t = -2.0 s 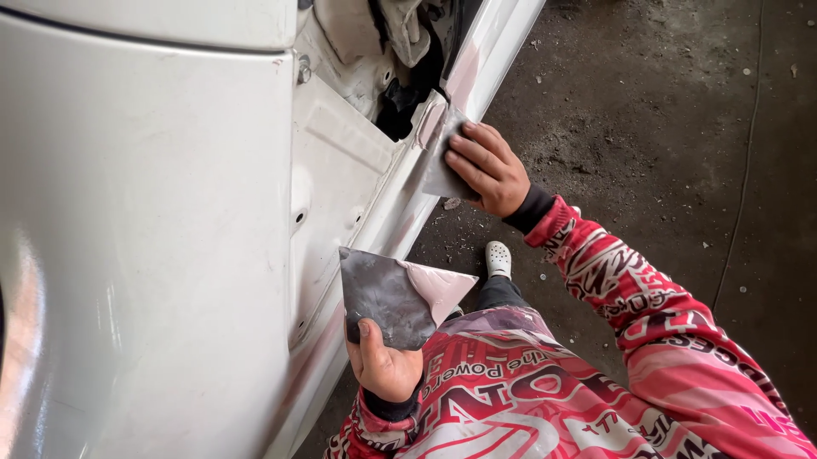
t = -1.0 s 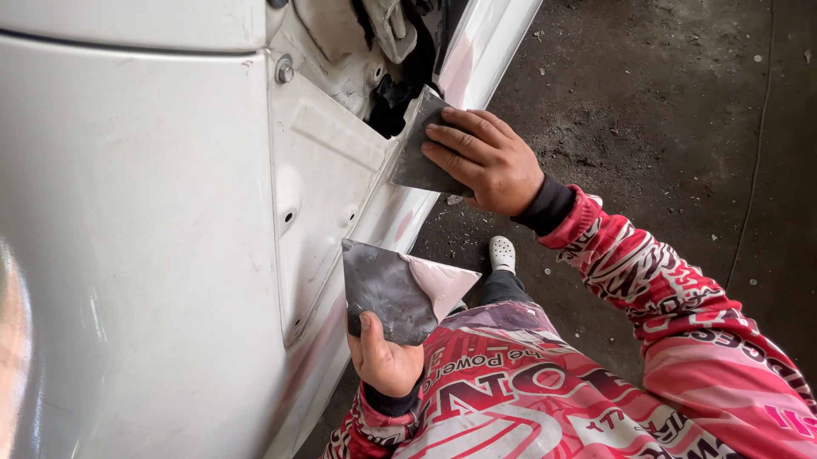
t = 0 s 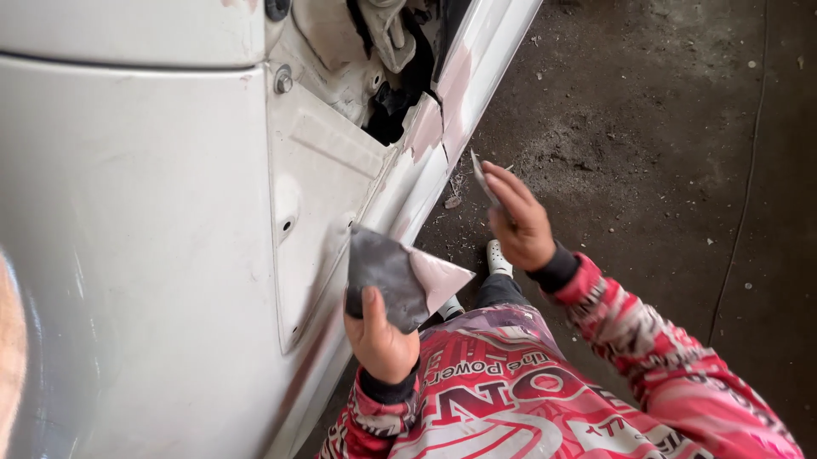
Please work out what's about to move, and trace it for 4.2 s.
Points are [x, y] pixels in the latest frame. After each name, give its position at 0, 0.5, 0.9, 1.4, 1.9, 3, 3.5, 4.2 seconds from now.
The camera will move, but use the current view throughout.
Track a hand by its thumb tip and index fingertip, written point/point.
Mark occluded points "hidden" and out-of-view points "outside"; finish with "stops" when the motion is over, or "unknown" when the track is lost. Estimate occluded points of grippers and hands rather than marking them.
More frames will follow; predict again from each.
metal putty blade with pink filler: [398, 278] [409, 280] [407, 286] [396, 269] [425, 225] [383, 257] stops
gray metal putty spreader: [489, 187] [461, 171] [439, 145] [469, 184] [544, 214] [445, 143] [446, 162] [460, 137]
left hand: [365, 293]/[370, 267] [384, 287]/[389, 249] [379, 295]/[382, 262] [367, 278]/[370, 250] [398, 233]/[412, 210] [357, 277]/[346, 238] [358, 277]/[350, 239] [354, 281]/[357, 241]
right hand: [493, 215]/[482, 184] [457, 215]/[446, 177] [443, 196]/[423, 161] [468, 225]/[452, 190] [542, 252]/[535, 206] [438, 157]/[448, 124] [439, 177]/[443, 140] [443, 155]/[460, 117]

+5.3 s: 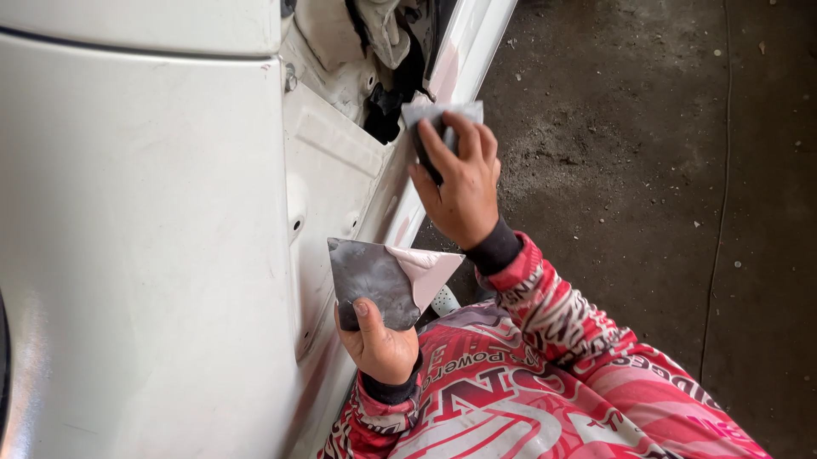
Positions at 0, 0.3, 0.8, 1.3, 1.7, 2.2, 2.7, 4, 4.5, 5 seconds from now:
metal putty blade with pink filler: [386, 280] [389, 274] [446, 239] [484, 225] [453, 231] [420, 270] [424, 278] [429, 275] [436, 274] [434, 271]
gray metal putty spreader: [440, 138] [440, 158] [528, 215] [549, 231] [560, 198] [511, 197] [456, 139] [462, 144] [479, 135] [451, 172]
left hand: [360, 298]/[359, 256] [359, 291]/[362, 252] [412, 249]/[418, 220] [484, 246]/[479, 222] [426, 242]/[432, 223] [395, 287]/[386, 251] [397, 289]/[399, 252] [398, 287]/[405, 270] [406, 284]/[415, 266] [405, 282]/[410, 264]
right hand: [418, 162]/[427, 120] [433, 188]/[430, 144] [545, 251]/[518, 220] [571, 280]/[542, 266] [562, 243]/[543, 216] [527, 203]/[503, 175] [460, 170]/[444, 123] [463, 171]/[457, 130] [470, 165]/[472, 123] [445, 195]/[436, 176]

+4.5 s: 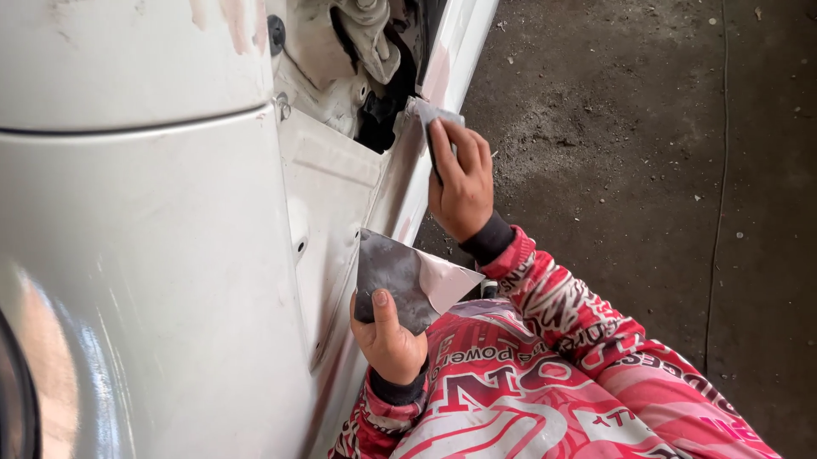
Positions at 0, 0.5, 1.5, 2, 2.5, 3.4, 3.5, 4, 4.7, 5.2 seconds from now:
metal putty blade with pink filler: [407, 279] [405, 276] [391, 287] [385, 287] [392, 284] [399, 266] [419, 251] [402, 254] [384, 270] [387, 276]
gray metal putty spreader: [440, 135] [416, 174] [416, 174] [389, 160] [396, 162] [444, 191] [469, 210] [450, 202] [413, 156] [402, 152]
left hand: [376, 292]/[387, 272] [375, 290]/[381, 270] [360, 303]/[352, 269] [353, 304]/[347, 272] [362, 299]/[361, 274] [372, 277]/[363, 250] [386, 259]/[378, 233] [372, 262]/[366, 235] [353, 279]/[356, 257] [360, 284]/[361, 261]
right hand: [435, 165]/[431, 124] [413, 197]/[401, 180] [438, 219]/[413, 174] [412, 203]/[385, 158] [406, 196]/[396, 158] [461, 221]/[436, 179] [498, 239]/[462, 209] [478, 204]/[447, 194] [423, 137]/[406, 144] [411, 130]/[393, 138]

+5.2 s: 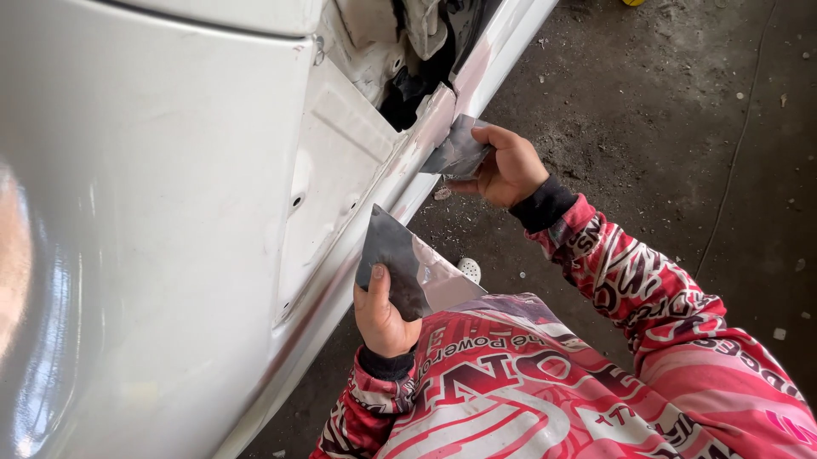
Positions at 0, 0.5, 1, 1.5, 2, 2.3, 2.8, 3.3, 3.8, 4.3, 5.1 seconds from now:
metal putty blade with pink filler: [407, 268] [421, 270] [425, 260] [439, 212] [417, 272] [433, 277] [455, 279] stops
gray metal putty spreader: [460, 148] [467, 139] [527, 174] [528, 215] [487, 164] [478, 155] [480, 135] [508, 134] [494, 137] [488, 126] [546, 136]
left hand: [379, 267]/[385, 243] [392, 269]/[394, 245] [393, 257]/[402, 227] [414, 226]/[427, 216] [383, 293]/[368, 262] [401, 287]/[409, 272] [429, 289]/[428, 269] [431, 283]/[443, 270] [435, 279]/[446, 268] [432, 279]/[445, 270] [433, 279]/[440, 262]
right hand: [478, 130]/[455, 130] [493, 111]/[469, 119] [562, 183]/[519, 147] [540, 248]/[519, 230] [506, 161]/[484, 151] [496, 147]/[477, 139] [495, 118]/[473, 117] [535, 121]/[504, 116] [510, 134]/[488, 125] [503, 105]/[487, 102] [587, 128]/[543, 114]

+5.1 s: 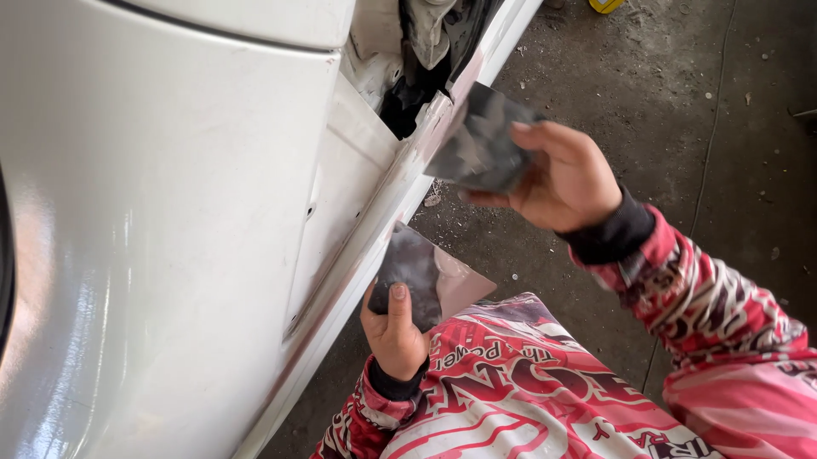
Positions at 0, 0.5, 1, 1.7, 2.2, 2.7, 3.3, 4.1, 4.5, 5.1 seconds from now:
metal putty blade with pink filler: [423, 278] [429, 262] [485, 244] [425, 293] [412, 304] [440, 285] [487, 275] [475, 275] [471, 279] [474, 272]
gray metal putty spreader: [483, 140] [507, 257] [517, 238] [501, 211] [435, 178] [501, 292] [518, 279] [511, 160] [485, 150] [481, 149]
left hand: [399, 285]/[407, 268] [399, 262]/[405, 240] [482, 260]/[476, 235] [395, 306]/[392, 274] [381, 321]/[378, 288] [412, 283]/[413, 260] [484, 289]/[481, 269] [450, 289]/[440, 263] [447, 290]/[441, 267] [450, 282]/[445, 263]
right hand: [516, 130]/[479, 121] [532, 280]/[497, 252] [524, 289]/[501, 265] [513, 258]/[488, 222] [436, 226]/[414, 191] [532, 328]/[499, 311] [523, 317]/[500, 300] [534, 173]/[514, 147] [499, 152]/[478, 132] [493, 153]/[473, 136]

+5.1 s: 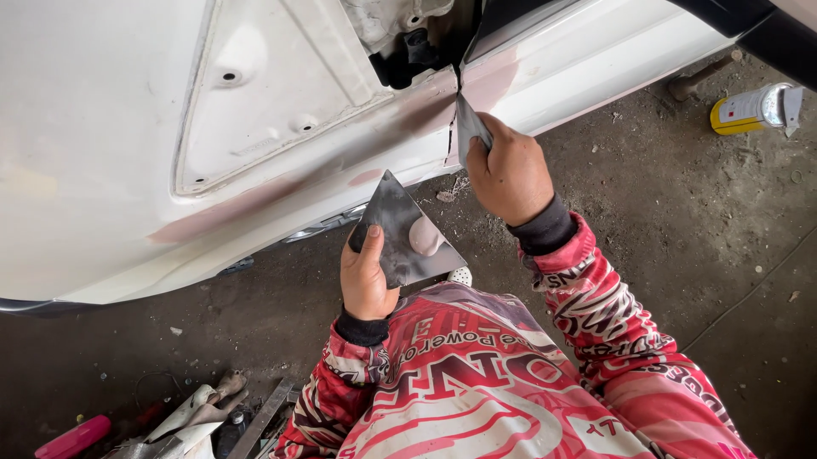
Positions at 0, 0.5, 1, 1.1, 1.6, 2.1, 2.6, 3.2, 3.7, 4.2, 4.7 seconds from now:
metal putty blade with pink filler: [402, 236] [404, 234] [451, 278] [460, 276] [443, 261] [439, 249] [439, 252] [438, 246] [442, 250] stops
gray metal putty spreader: [470, 129] [458, 148] [506, 246] [510, 247] [515, 248] [497, 126] [485, 124] [495, 175] [500, 238] [486, 260] [495, 256]
left hand: [375, 228]/[384, 212] [378, 224]/[388, 208] [441, 233]/[457, 232] [453, 233]/[470, 231] [430, 235]/[444, 232] [415, 225]/[425, 214] [416, 230]/[427, 220] [414, 229]/[431, 222] [417, 236]/[438, 227] [446, 256]/[448, 236] [415, 237]/[428, 217]
right hand: [477, 137]/[472, 115] [463, 159]/[466, 143] [516, 238]/[497, 228] [523, 233]/[502, 230] [524, 243]/[519, 233] [508, 138]/[512, 120] [494, 131]/[497, 117] [508, 188]/[499, 163] [523, 264]/[495, 247] [487, 311]/[467, 292] [508, 299]/[488, 272]

